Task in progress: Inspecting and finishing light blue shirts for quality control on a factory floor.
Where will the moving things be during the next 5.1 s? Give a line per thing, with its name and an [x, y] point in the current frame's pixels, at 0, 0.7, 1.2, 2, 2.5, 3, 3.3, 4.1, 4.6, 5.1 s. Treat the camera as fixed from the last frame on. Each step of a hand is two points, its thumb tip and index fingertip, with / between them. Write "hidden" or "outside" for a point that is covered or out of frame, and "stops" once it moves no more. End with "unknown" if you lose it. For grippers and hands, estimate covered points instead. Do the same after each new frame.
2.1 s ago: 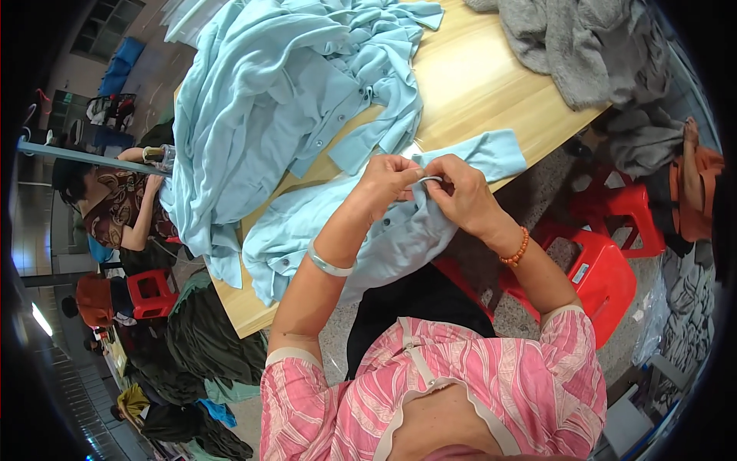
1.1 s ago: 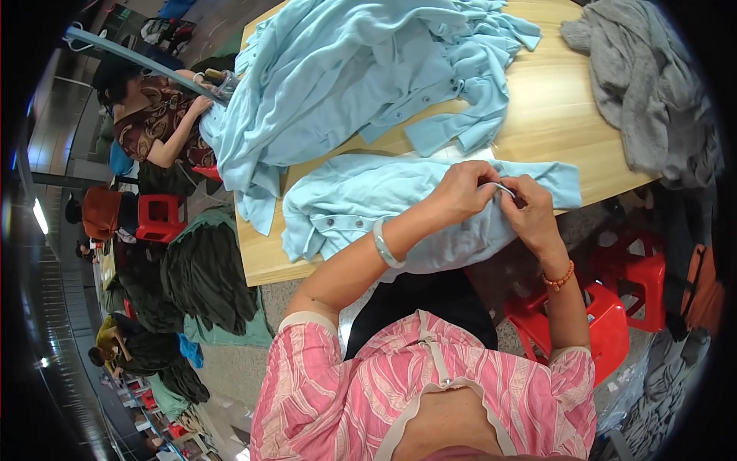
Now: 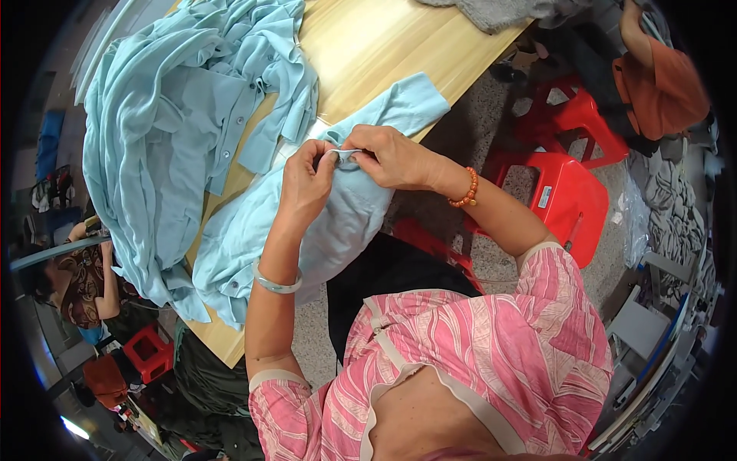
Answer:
light blue buttoned shirt: [320, 210] [307, 220] [319, 209] [376, 4] stops
light blue buttoned shirt: [132, 138] [132, 138] [132, 138] [132, 138] [104, 216] [271, 269] [282, 283] [268, 275] [287, 325] [251, 375]
crumpled light blue shirt: hidden hidden hidden hidden [131, 186] [196, 257] [176, 211] stops
left hand: [333, 153]/[334, 155] [290, 278]/[250, 255] [306, 281]/[286, 266] [142, 275]/[125, 264] [114, 348]/[109, 343] [267, 355]/[258, 350] [270, 360]/[258, 355] [260, 327]/[225, 313] [289, 419]/[268, 424] [205, 421]/[187, 411]
right hand: [357, 154]/[349, 147] [354, 178]/[342, 138] [336, 194]/[311, 161] [151, 84]/[124, 49] [114, 95]/[105, 92] [364, 207]/[351, 207] [337, 237]/[297, 218] [348, 268]/[284, 251] [328, 225]/[288, 216] unknown

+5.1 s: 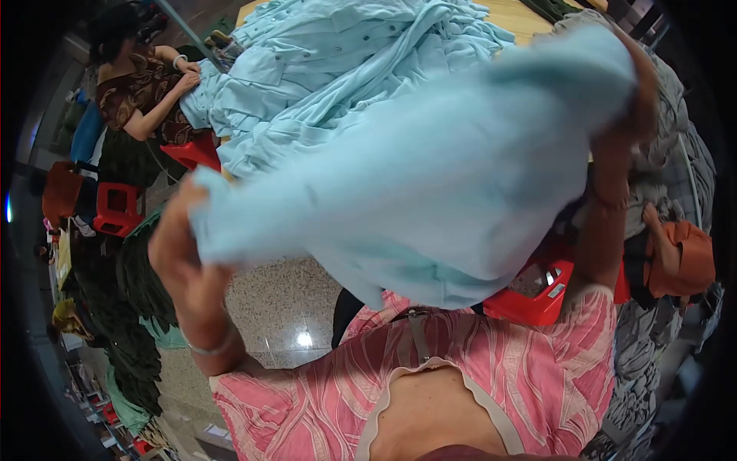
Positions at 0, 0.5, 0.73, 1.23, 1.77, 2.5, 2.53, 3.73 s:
light blue buttoned shirt: [432, 179] [368, 158] [373, 164] [392, 154] [394, 128] [418, 133] [417, 128] [367, 167]
left hand: [226, 243]/[212, 217] [254, 155]/[250, 139] [307, 199]/[300, 169] [287, 219]/[290, 214] [234, 200]/[239, 203] [311, 209]/[305, 198] [316, 208]/[309, 193] [254, 212]/[253, 199]
right hand: [563, 48]/[581, 17] [418, 165]/[416, 147] [412, 218]/[407, 204] [443, 190]/[435, 173] [512, 128]/[501, 103] [571, 89]/[559, 72] [580, 85]/[568, 67] [356, 154]/[346, 143]

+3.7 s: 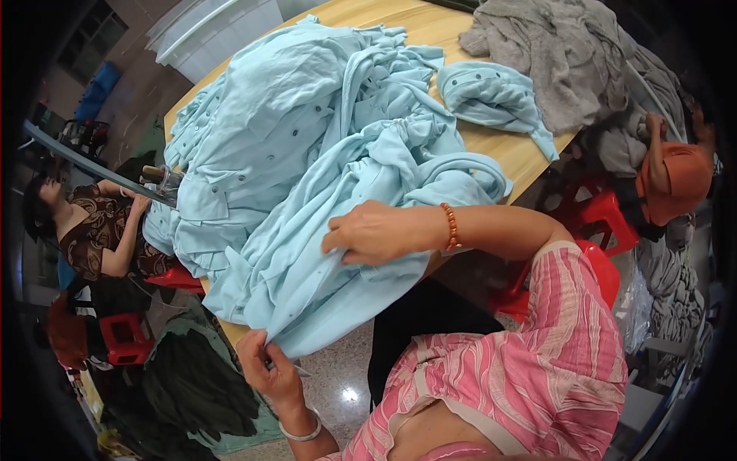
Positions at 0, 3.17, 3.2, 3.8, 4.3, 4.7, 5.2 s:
light blue buttoned shirt: [363, 259] [401, 204] [399, 206] [408, 211] [407, 209] [406, 196] [390, 202]
left hand: [270, 342]/[265, 333] [282, 293]/[281, 288] [279, 294]/[278, 289] [270, 309]/[267, 301] [272, 305]/[269, 300] [262, 298]/[256, 293] [295, 301]/[286, 291]
right hand: [348, 257]/[334, 248] [491, 150]/[483, 140] [492, 153]/[485, 143] [522, 168]/[510, 160] [499, 195]/[485, 175] [514, 139]/[514, 133] [509, 134]/[510, 114]

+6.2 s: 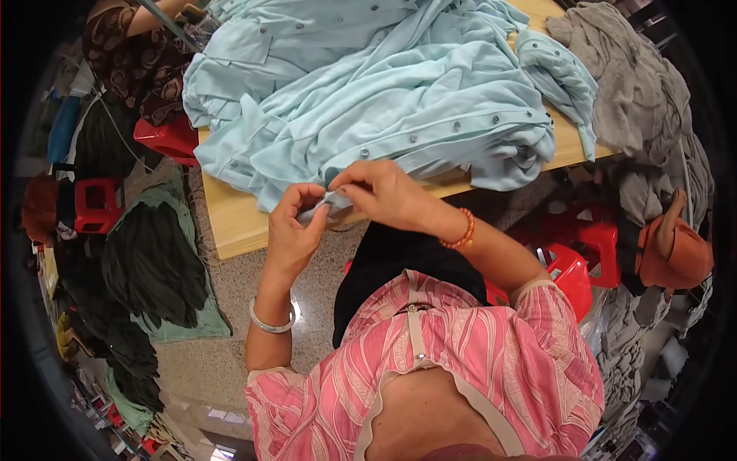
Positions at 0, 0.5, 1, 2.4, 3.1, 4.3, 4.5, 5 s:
light blue buttoned shirt: [409, 121] [402, 121] [394, 120] [429, 111] [418, 112] stops
left hand: [326, 201]/[325, 196] [329, 205]/[327, 201] [326, 218]/[324, 210] [333, 171]/[330, 167] [334, 182]/[333, 185] [330, 188]/[330, 187] [323, 187]/[325, 186] [366, 199]/[366, 178]
right hand: [345, 188]/[335, 181] [335, 197]/[335, 194] [347, 212]/[344, 206] [345, 213]/[347, 205] [348, 200]/[349, 192] [351, 200]/[348, 192] [360, 196]/[356, 187] [380, 182]/[382, 182]

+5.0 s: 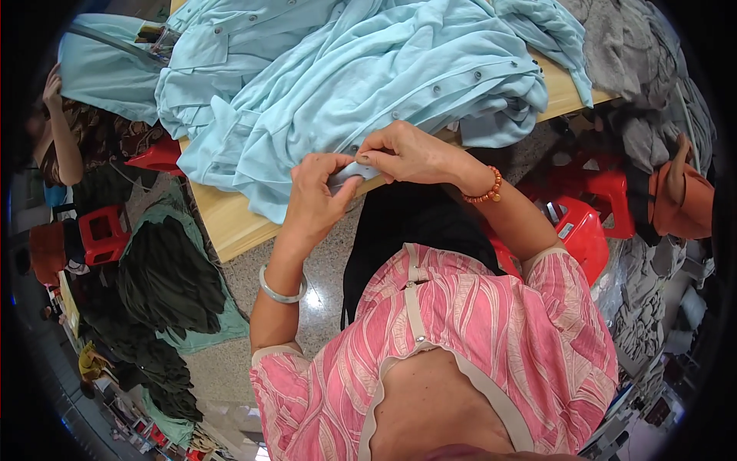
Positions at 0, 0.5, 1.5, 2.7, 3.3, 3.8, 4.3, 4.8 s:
light blue buttoned shirt: [391, 89] [391, 91] [418, 73] [414, 76] [416, 78] [407, 85] stops
left hand: [354, 181]/[351, 161] [346, 181]/[342, 176] [343, 147]/[344, 150] [344, 158]/[347, 155] [343, 162]/[346, 159] [349, 155]/[351, 154] [341, 165]/[344, 160] [385, 153]/[377, 146]
right hand: [364, 162]/[368, 161] [368, 169]/[368, 163] [360, 162]/[363, 153] [363, 162]/[358, 152] [367, 164]/[363, 157] [371, 158]/[368, 156] [396, 159]/[391, 151] [406, 135]/[409, 142]

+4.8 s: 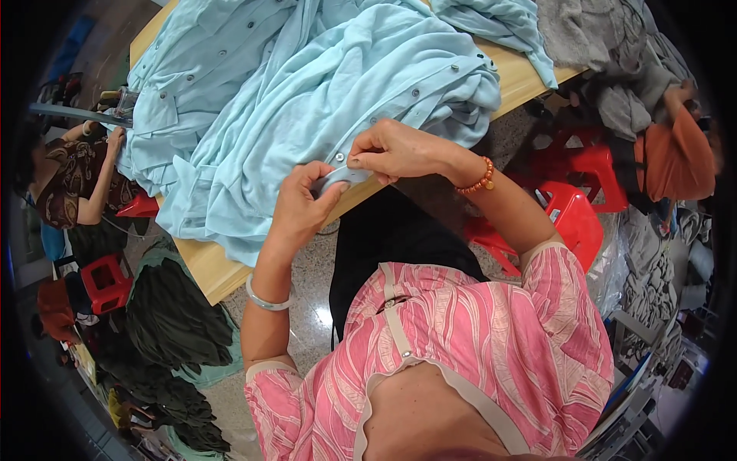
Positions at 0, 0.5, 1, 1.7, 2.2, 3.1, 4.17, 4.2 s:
light blue buttoned shirt: [351, 109] [358, 107] [372, 97] [375, 89] [367, 90] [353, 94] [354, 103] [355, 103]
left hand: [340, 184]/[332, 176] [330, 185]/[330, 177] [329, 165]/[331, 160] [332, 163]/[331, 166] [330, 160]/[330, 162] [337, 165]/[338, 164] [350, 188]/[346, 183] [350, 188]/[346, 184]
right hand: [354, 163]/[361, 168] [350, 177]/[351, 168] [349, 188]/[352, 182] [345, 178]/[349, 165] [341, 175]/[345, 164] [359, 167]/[353, 161] [362, 166]/[363, 172] [361, 166]/[363, 173]

